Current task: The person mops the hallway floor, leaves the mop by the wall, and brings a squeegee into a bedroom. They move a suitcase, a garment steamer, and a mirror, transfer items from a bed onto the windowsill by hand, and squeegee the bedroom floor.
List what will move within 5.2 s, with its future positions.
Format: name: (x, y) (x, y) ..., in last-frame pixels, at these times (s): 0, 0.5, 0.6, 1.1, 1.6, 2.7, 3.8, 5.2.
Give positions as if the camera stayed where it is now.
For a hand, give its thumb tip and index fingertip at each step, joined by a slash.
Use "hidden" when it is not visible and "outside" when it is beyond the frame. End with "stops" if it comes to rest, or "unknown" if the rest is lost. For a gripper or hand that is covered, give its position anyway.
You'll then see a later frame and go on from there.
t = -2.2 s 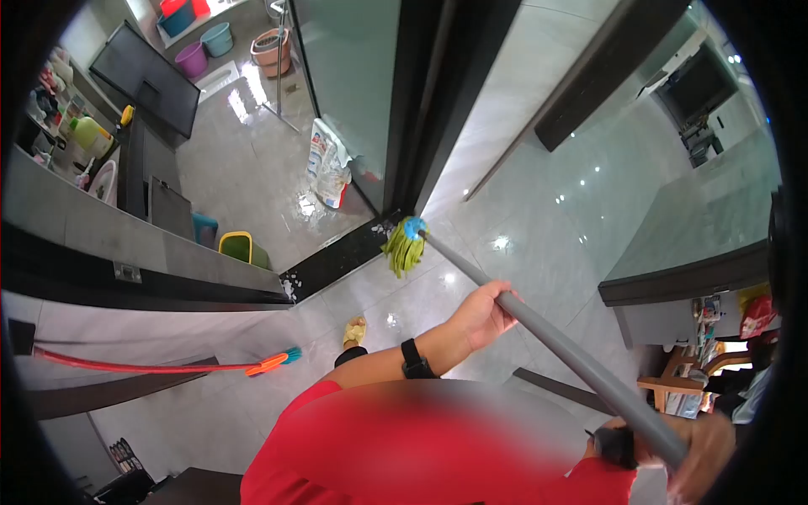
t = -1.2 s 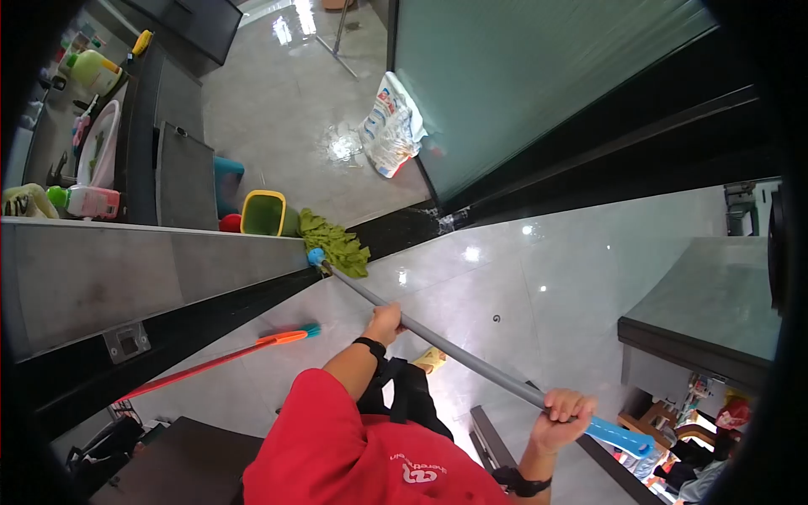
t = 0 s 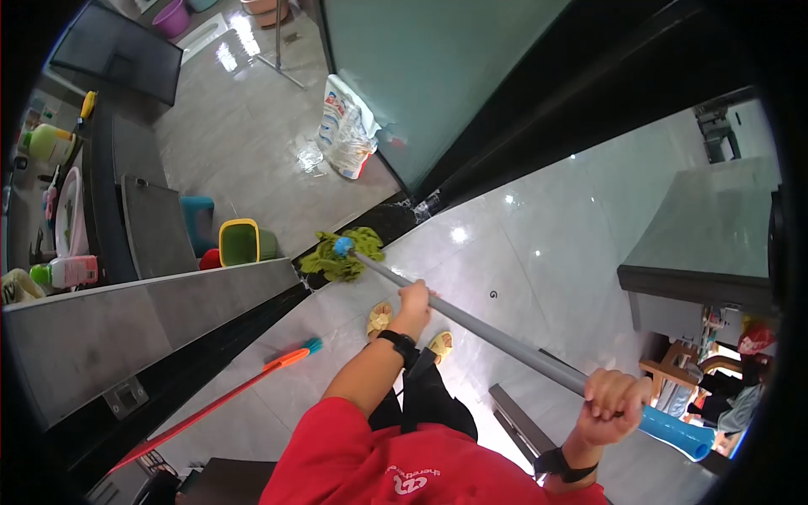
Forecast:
green string mop with grey pole and blue grip: (477, 326) (557, 368) (572, 372) (670, 291) (638, 293) (618, 146) (603, 180) (603, 180)
left hand: (421, 284)/(420, 285) (528, 326)/(533, 333) (548, 329)/(555, 339) (405, 296)/(412, 292) (292, 328)/(299, 335) (346, 431)/(348, 427) (337, 367)/(335, 360) (149, 255)/(156, 253)

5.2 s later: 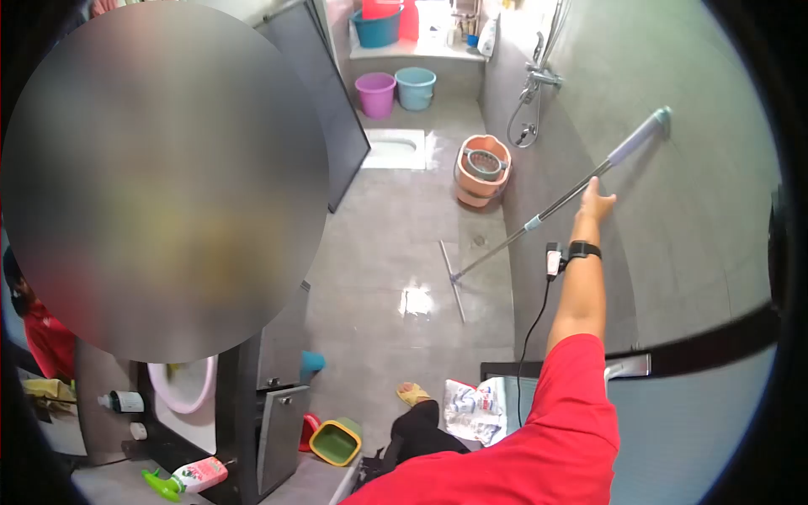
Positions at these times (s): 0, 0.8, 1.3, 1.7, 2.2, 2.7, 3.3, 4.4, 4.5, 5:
floor squeegee with lilac grip: (562, 202) (459, 252) outside outside hidden hidden hidden hidden hidden hidden
left hand: (266, 462)/(272, 460) outside outside outside outside outside unknown
right hand: (590, 176)/(608, 194) (451, 214)/(456, 227) outside unknown

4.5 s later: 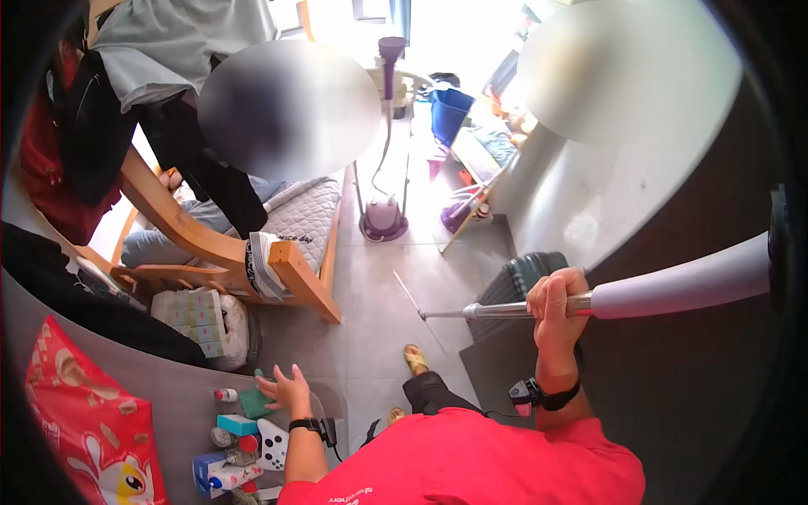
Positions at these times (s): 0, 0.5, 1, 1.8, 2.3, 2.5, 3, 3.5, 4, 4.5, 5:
floor squeegee with lilac grip: (524, 309) (432, 192) (392, 203) (378, 199) (388, 204) (394, 202) (386, 203) (354, 209) (303, 225) (300, 258) (283, 234)
left hand: (295, 371)/(275, 369) (285, 383)/(271, 380) (283, 411)/(263, 402) (281, 398)/(255, 399) (268, 397)/(244, 399) (272, 396)/(248, 396) (275, 397)/(252, 394) (283, 395)/(264, 391) (285, 399)/(266, 394) stops
right hand: (557, 280)/(550, 290) (451, 153)/(450, 163) (389, 159)/(392, 169) (378, 166)/(380, 174) (387, 169)/(390, 178) (390, 169)/(394, 179) (381, 177)/(385, 185) (350, 183)/(357, 192) (306, 208)/(310, 212) (305, 259)/(301, 250) (345, 207)/(317, 193)

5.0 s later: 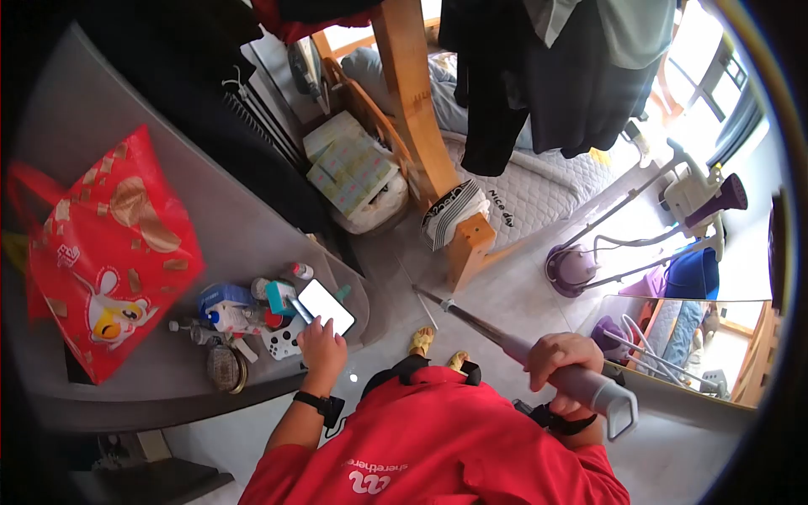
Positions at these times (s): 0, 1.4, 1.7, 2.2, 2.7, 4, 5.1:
floor squeegee with lilac grip: (492, 333) (466, 324) (474, 324) (471, 331) (489, 356) (480, 402) (533, 400)
left hand: (337, 337)/(331, 322) (458, 310)/(462, 316) (475, 309)/(476, 316) (467, 308)/(465, 308) (484, 331)/(484, 336) (473, 381)/(468, 395) (525, 377)/(522, 387)
right hand: (558, 409)/(566, 356) (537, 352)/(538, 352) (572, 411)/(577, 386) (521, 391)/(518, 395) (571, 456)/(564, 455) (544, 503)/(542, 503) (583, 497)/(580, 500)

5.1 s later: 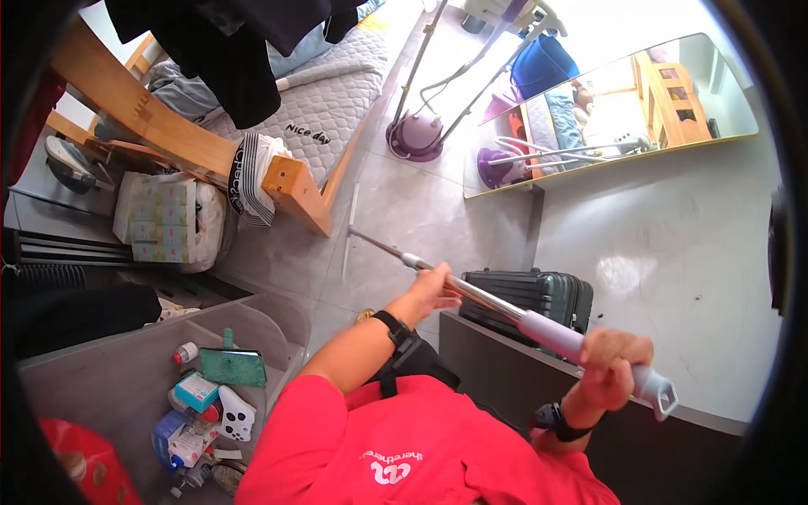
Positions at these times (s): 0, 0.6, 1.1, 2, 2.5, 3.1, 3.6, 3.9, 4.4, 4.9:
floor squeegee with lilac grip: (473, 292) (471, 262) (516, 281) (533, 305) (536, 327) (527, 297) (526, 316) (504, 309) (507, 272) (623, 218)
left hand: (447, 268)/(453, 277) (434, 231)/(439, 235) (494, 262)/(489, 268) (514, 289)/(501, 295) (512, 307)/(506, 322) (446, 416)/(496, 389) outside unknown
right hand: (623, 363)/(621, 365) (582, 342)/(587, 350) (624, 356)/(624, 361) (651, 372)/(643, 381) (671, 386)/(657, 394) (702, 294)/(689, 300) (699, 292)/(686, 299) (691, 297)/(688, 292) (705, 254)/(691, 261) (718, 243)/(714, 231)

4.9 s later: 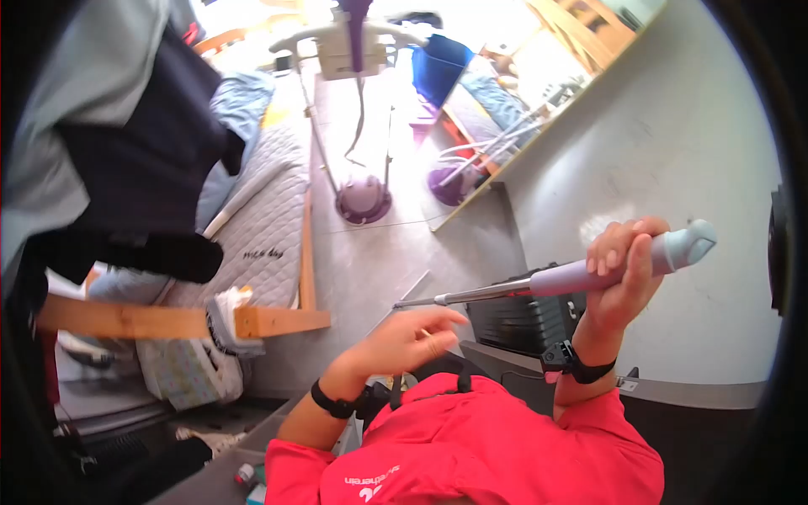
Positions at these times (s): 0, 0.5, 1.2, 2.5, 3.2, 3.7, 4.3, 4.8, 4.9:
floor squeegee with lilac grip: (492, 292) (575, 248) (541, 183) (460, 285) (459, 319) (491, 278) (411, 296) (388, 317) (376, 316)
left hand: (453, 348)/(463, 335) (532, 251)/(536, 271) (524, 203)/(521, 212) (464, 295)/(450, 294) (458, 316)/(446, 317) (484, 287)/(474, 291) (411, 314)/(392, 316) (391, 323)/(376, 321) (382, 322)/(366, 319)
right hand: (649, 244)/(642, 226) (683, 253)/(690, 243) (583, 161)/(590, 164) (433, 333)/(425, 340) (461, 400)/(448, 406) (493, 286)/(492, 304) (339, 362)/(327, 375) (314, 405)/(304, 404) (297, 403)/(287, 403)

